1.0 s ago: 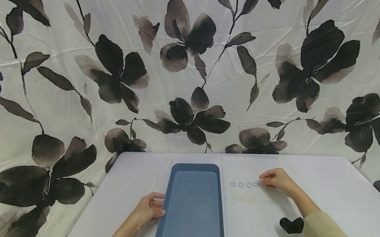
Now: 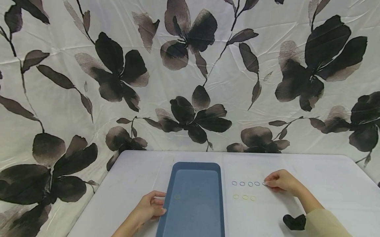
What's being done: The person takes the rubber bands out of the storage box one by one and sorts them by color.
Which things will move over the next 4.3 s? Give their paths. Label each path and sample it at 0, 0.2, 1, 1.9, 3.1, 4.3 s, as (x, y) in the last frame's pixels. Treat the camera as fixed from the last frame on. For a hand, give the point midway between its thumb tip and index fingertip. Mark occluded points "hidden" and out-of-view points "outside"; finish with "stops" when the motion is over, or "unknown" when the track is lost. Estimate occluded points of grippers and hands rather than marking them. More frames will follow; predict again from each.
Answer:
right hand: (259, 182) (259, 182) (232, 172) (197, 179) (175, 192) (173, 197)

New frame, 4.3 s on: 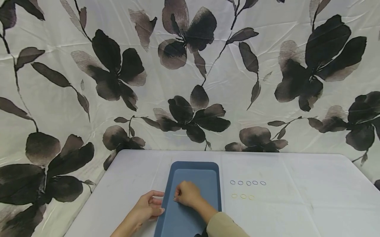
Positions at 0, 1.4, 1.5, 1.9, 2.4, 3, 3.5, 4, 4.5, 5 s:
yellow rubber band: (176, 197) (172, 199) (174, 197) (181, 191) (192, 184) (212, 185) (230, 189) (247, 197) (254, 205) (257, 207)
left hand: (159, 202) (152, 207) (153, 207) (153, 207) (153, 202) stops
right hand: (171, 197) (166, 194) (168, 193) (175, 189) (187, 182) (207, 183) (225, 188) (242, 197) (248, 203) (250, 205)

